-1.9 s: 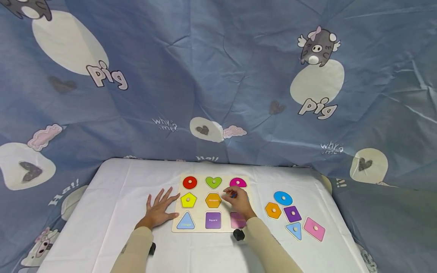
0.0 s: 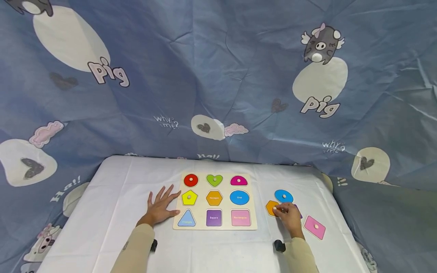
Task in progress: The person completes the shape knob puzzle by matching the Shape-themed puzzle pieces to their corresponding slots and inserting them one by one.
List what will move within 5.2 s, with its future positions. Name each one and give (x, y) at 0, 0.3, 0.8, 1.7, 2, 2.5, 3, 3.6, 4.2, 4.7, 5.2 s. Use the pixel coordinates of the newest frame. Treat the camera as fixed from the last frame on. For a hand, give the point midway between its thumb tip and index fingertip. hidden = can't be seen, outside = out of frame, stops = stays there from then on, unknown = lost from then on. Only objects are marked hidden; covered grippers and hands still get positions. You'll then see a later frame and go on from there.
orange hexagon puzzle piece: (273, 209) (273, 208) (271, 208) (250, 204) (242, 201) (229, 198) (219, 197) (214, 197) stops
right hand: (270, 209) (270, 209) (268, 208) (246, 203) (238, 201) (225, 198) (216, 198) (210, 197) (210, 197) (210, 198) (222, 196)

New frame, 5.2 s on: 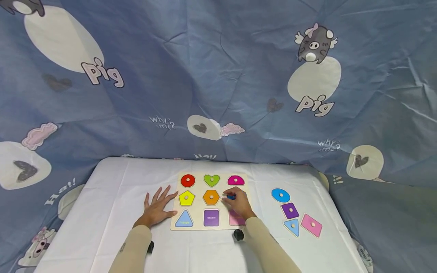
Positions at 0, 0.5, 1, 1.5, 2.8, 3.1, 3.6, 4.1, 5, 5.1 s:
blue oval puzzle piece: (281, 195) (281, 195) (281, 195) (280, 194) (264, 194) (255, 194) (244, 196) (237, 196) stops
right hand: (219, 196) (244, 191) (268, 191) (277, 195) (261, 194) (251, 194) (241, 195) (234, 195) stops

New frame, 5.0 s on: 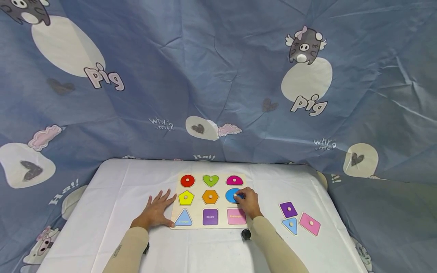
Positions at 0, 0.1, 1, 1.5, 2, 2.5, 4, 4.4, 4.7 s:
light blue triangle puzzle piece: (291, 224) (291, 224) (291, 224) (291, 224) (291, 224) hidden (267, 217) (241, 211) (223, 209)
right hand: (231, 195) (231, 195) (231, 196) (230, 196) (244, 198) (270, 205) (263, 216) (237, 211) (218, 209)

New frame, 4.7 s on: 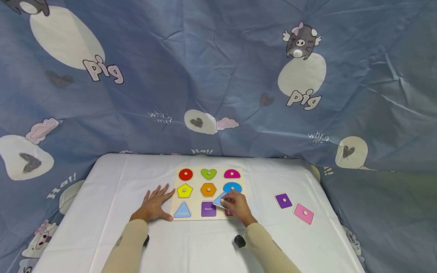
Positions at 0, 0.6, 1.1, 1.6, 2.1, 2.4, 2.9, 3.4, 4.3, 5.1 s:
light blue triangle puzzle piece: (221, 200) (200, 203) (187, 207) (182, 211) stops
right hand: (217, 201) (195, 203) (183, 208) (178, 211) (176, 211) (177, 211) (191, 208) (230, 195) (278, 198) (281, 199)

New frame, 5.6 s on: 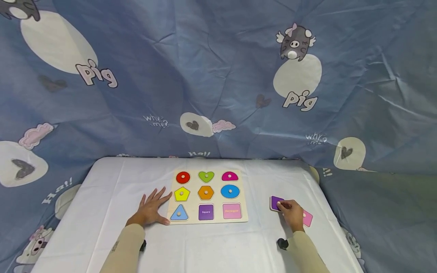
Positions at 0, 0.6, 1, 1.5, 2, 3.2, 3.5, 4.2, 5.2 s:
purple square puzzle piece: (278, 203) (260, 202) (246, 202) (231, 203) (216, 207) (205, 211) stops
right hand: (274, 203) (256, 203) (242, 202) (227, 202) (211, 206) (201, 211) (202, 211) (203, 209) (296, 211)

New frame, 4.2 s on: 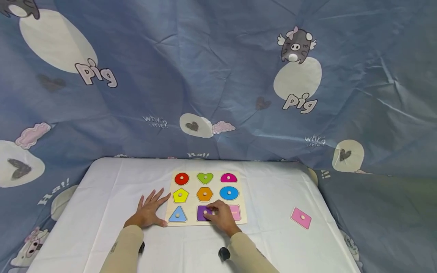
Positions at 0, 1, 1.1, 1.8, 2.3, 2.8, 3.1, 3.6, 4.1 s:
pink rectangle puzzle piece: (301, 218) (301, 218) (300, 217) (300, 217) (287, 215) (259, 212) (246, 213) (235, 212) (232, 212)
right hand: (201, 210) (295, 213) (298, 216) (300, 218) (287, 216) (256, 212) (243, 212) (231, 210) (228, 210)

